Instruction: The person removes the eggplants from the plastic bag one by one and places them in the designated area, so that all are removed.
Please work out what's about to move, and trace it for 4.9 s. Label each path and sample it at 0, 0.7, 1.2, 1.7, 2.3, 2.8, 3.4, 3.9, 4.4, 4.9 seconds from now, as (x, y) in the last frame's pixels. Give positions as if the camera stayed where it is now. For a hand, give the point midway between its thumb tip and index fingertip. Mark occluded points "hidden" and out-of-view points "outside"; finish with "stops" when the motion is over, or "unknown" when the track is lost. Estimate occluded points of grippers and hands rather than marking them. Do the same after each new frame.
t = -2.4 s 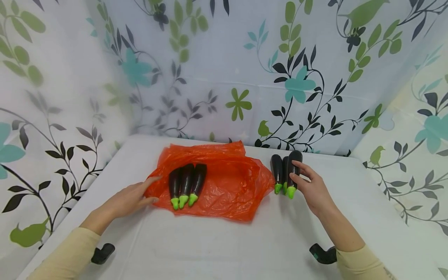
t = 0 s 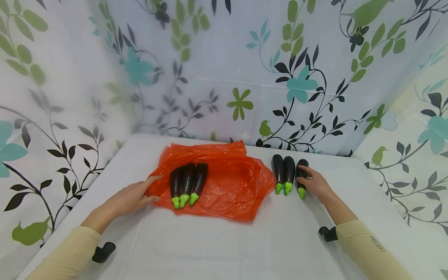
right hand: (294, 172) (295, 170) (302, 164) (300, 161) (290, 161) (283, 164) (274, 169) (259, 175) (248, 175) (231, 170)

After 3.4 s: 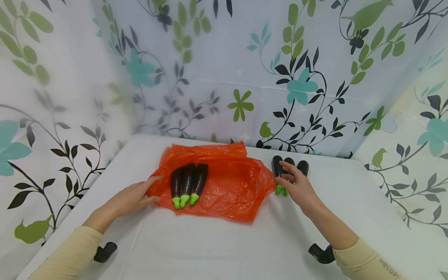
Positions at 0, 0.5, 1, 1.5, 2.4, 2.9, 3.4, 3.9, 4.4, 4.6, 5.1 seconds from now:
right hand: (274, 170) (259, 175) (248, 175) (232, 170) (208, 171) (199, 174) (195, 175) (193, 177) stops

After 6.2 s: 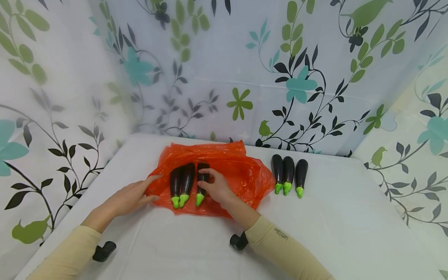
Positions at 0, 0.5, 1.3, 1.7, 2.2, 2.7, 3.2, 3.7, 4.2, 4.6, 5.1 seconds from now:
dark purple eggplant with green stem: (202, 184) (209, 184) (220, 187) (233, 187) (253, 191) (269, 199) (279, 203) (284, 209) (283, 215) stops
right hand: (195, 176) (202, 176) (215, 179) (230, 181) (248, 185) (265, 192) (274, 196) (278, 202) (277, 208) stops

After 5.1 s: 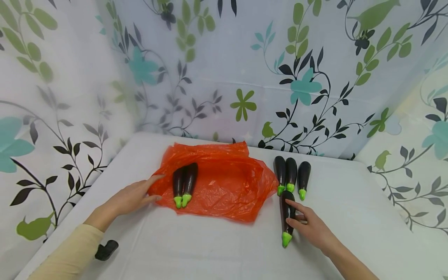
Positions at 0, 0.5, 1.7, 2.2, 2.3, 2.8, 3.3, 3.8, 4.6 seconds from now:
right hand: (281, 210) (285, 204) (282, 181) (274, 166) (271, 165) (241, 160) (212, 169) (197, 171) (185, 175)

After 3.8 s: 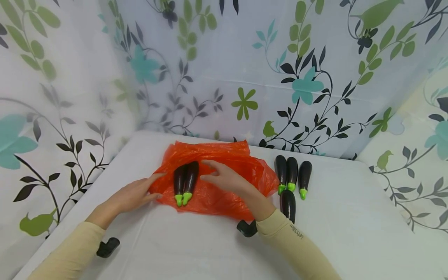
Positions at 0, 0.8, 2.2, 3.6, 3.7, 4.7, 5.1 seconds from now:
dark purple eggplant with green stem: (190, 182) (190, 182) (191, 182) (209, 184) (209, 185) (241, 196) (256, 201)
right hand: (197, 170) (186, 173) (184, 175) (201, 176) (201, 177) (231, 189) (248, 192)

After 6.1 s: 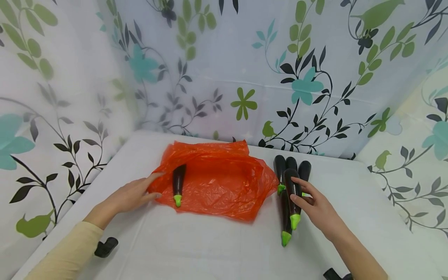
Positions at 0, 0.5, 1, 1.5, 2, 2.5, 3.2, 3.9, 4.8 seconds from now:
dark purple eggplant with green stem: (294, 197) (308, 187) (322, 181) (317, 181) stops
right hand: (287, 186) (301, 176) (315, 172) (311, 173) (310, 172) unknown

